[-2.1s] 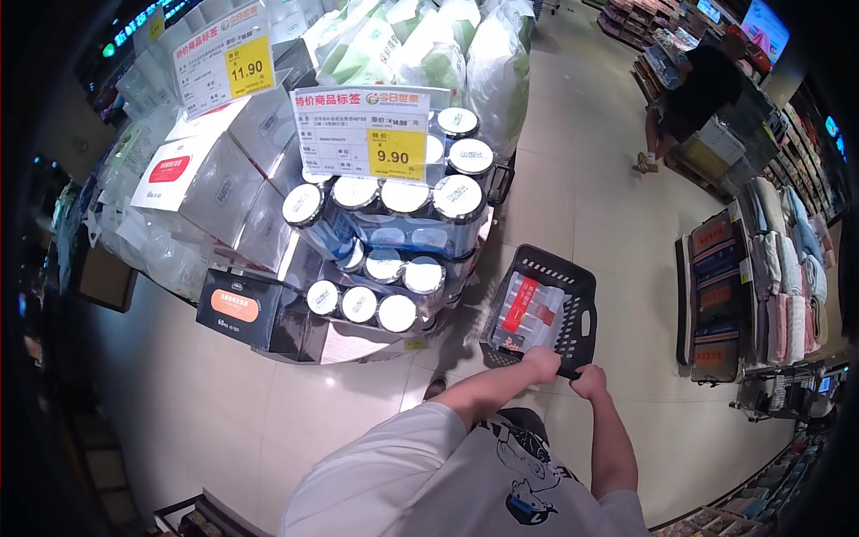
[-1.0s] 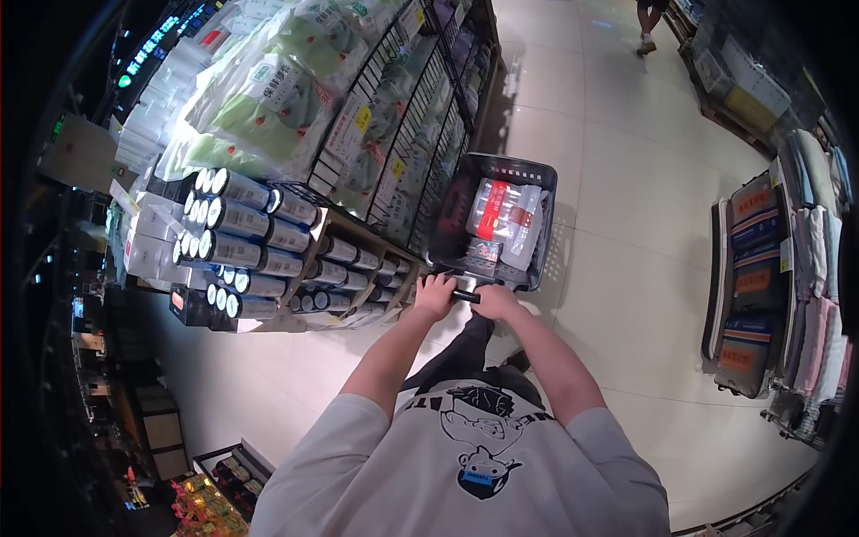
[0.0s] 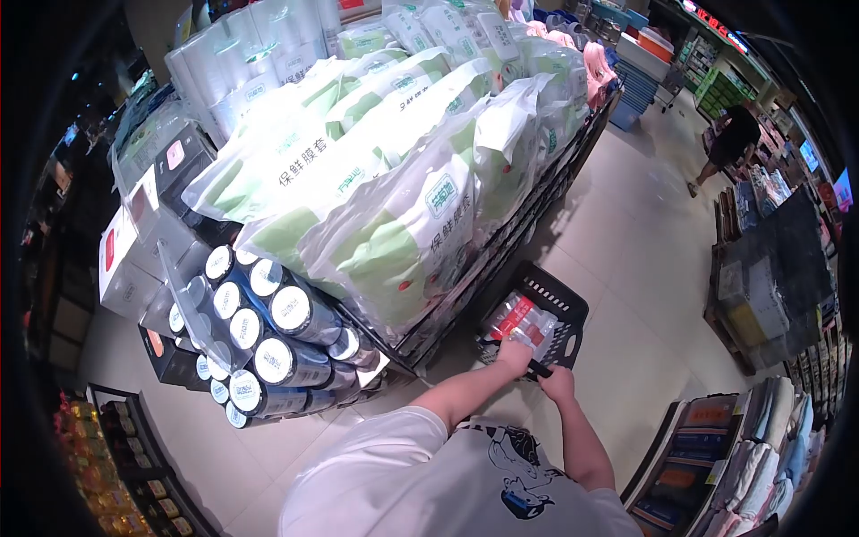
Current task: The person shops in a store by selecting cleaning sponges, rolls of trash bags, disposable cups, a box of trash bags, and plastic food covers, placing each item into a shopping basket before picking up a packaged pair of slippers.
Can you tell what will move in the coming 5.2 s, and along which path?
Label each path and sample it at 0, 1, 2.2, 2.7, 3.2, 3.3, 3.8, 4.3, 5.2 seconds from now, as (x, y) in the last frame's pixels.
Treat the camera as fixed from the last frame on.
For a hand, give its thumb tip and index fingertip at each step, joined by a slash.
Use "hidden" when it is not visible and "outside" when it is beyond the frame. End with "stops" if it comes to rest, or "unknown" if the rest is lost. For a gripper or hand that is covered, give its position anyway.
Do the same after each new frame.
black wheeled shopping basket: (537, 317) (558, 280) stops
green and white bag of plastic food covers: (403, 242) (403, 242) (408, 236) (316, 193) (564, 165) (591, 181) (623, 218) (623, 220) (627, 227)
left hand: (520, 367)/(518, 363) (569, 328)/(569, 296) (372, 270)/(350, 272) (257, 339)/(253, 309) (610, 256)/(493, 163) (643, 262)/(560, 159) (618, 269)/(602, 249) (612, 273)/(605, 250) (618, 292)/(611, 271)
right hand: (538, 380)/(542, 376) (582, 317)/(582, 310) (484, 181)/(476, 168) (531, 189)/(484, 176) (603, 287)/(592, 237) (617, 279)/(602, 246) (654, 322)/(650, 282) (657, 308)/(651, 284) (656, 318)/(657, 289)

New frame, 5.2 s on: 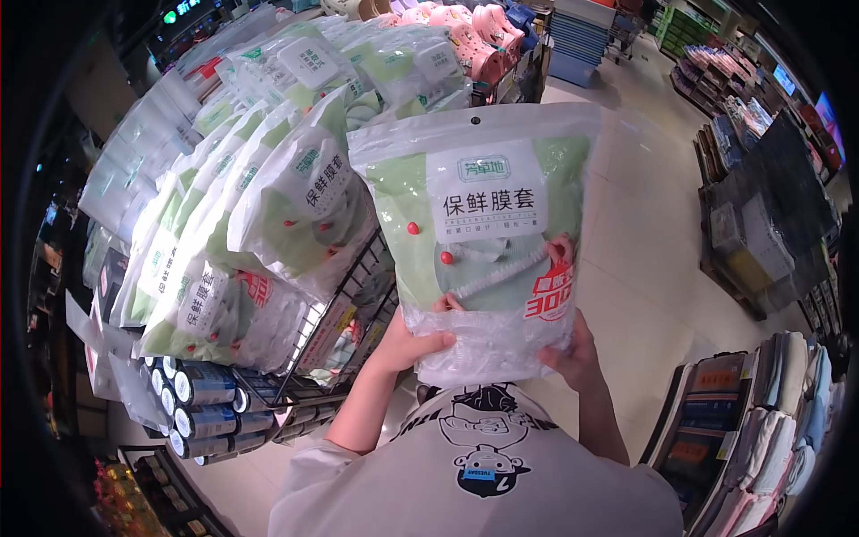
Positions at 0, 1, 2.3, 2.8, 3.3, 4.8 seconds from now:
green and white bag of plastic food covers: (481, 242) (472, 251) (464, 255) (459, 254) (459, 254) (594, 210)
left hand: (452, 340)/(453, 308) (445, 270)/(481, 253) (413, 226)/(442, 214) (414, 214)/(441, 203) (413, 201)/(437, 191) (566, 228)/(553, 201)
right hand: (541, 353)/(550, 308) (453, 409)/(441, 391) (431, 424)/(418, 416) (431, 424)/(422, 417) (431, 424)/(421, 416) (621, 279)/(630, 256)

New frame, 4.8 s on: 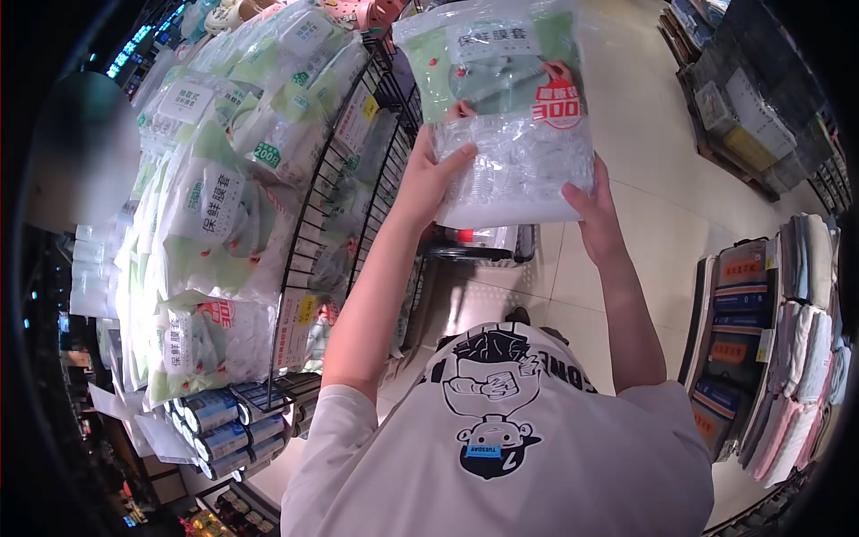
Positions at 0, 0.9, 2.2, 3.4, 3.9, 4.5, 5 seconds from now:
black wheeled shopping basket: (481, 242) (481, 242) (447, 124) (330, 389) (328, 356) (408, 304) (515, 229)
green and white bag of plastic food covers: (503, 114) (479, 247) (489, 246) stops
left hand: (471, 147)/(454, 121) (457, 214)/(448, 215) (473, 234)/(475, 237) (409, 360)/(413, 347) (406, 362)/(405, 354) (425, 363)/(427, 355) (457, 337)/(462, 310)
right hand: (563, 187)/(576, 156) (493, 216)/(503, 214) (465, 260)/(478, 265) (416, 362)/(424, 357) (417, 362)/(424, 360) (430, 381)/(444, 373) (464, 335)/(478, 327)

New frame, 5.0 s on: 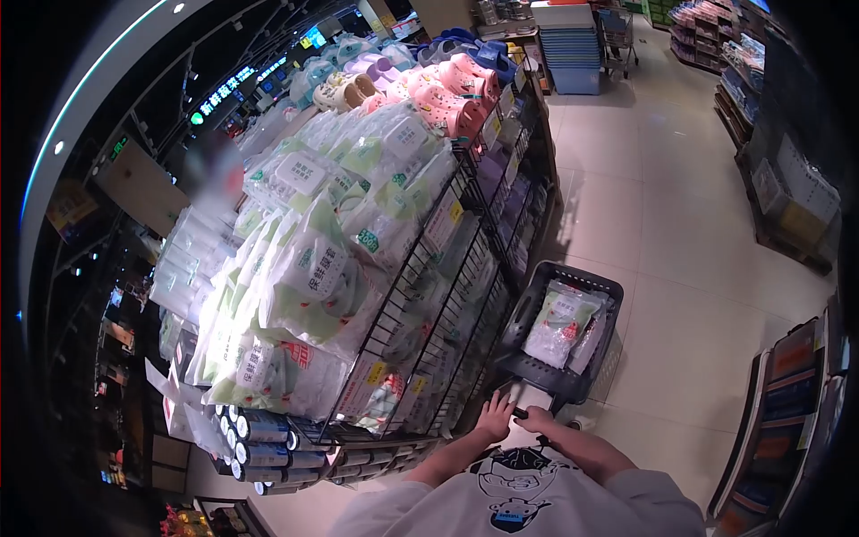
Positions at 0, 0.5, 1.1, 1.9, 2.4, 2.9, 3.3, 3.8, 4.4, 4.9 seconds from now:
black wheeled shopping basket: (561, 330) (591, 289) (579, 219) (580, 169) (602, 129) (607, 121) (590, 109) (571, 120) (554, 97) (554, 97)
left hand: (504, 424)/(514, 400) (534, 384)/(536, 352) (559, 303)/(562, 283) (577, 231)/(581, 225) (591, 185)/(590, 171) (589, 174)/(583, 159) (585, 155)/(580, 143) (557, 137)/(555, 137) (515, 140)/(502, 147) (504, 137)/(498, 146)
right hand: (512, 422)/(526, 418) (535, 374)/(545, 371) (565, 307)/(574, 306) (606, 239)/(608, 238) (613, 179)/(613, 176) (608, 164)/(609, 162) (602, 150)/(604, 149) (608, 150)/(609, 147) (524, 116)/(520, 111) (504, 115)/(502, 112)

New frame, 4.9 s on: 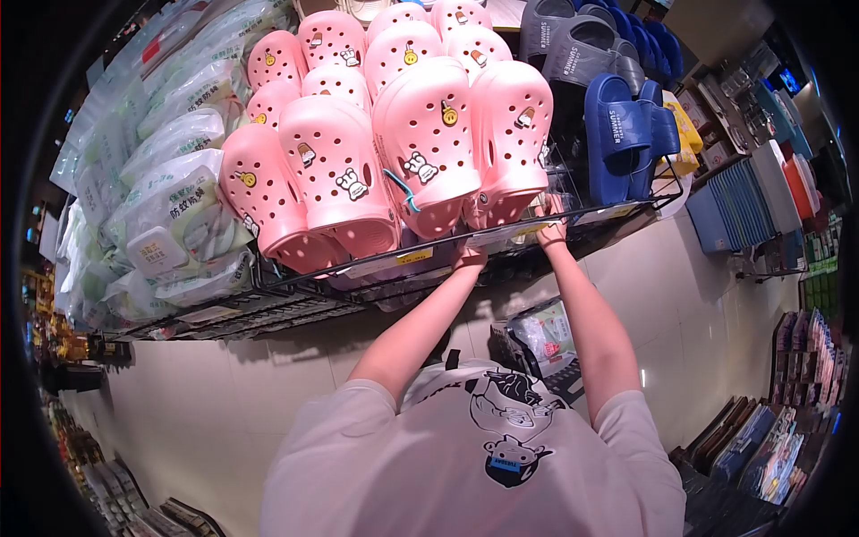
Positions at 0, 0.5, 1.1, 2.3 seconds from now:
packaged pair of pale green slippers: (510, 231) (506, 236) (522, 306) (634, 348)
left hand: (486, 232)/(472, 225) (474, 242)/(464, 235) (496, 334)/(507, 322) (591, 410)/(611, 379)
right hand: (537, 205)/(543, 196) (524, 209)/(541, 197) (551, 316)/(560, 296) (637, 387)/(651, 360)

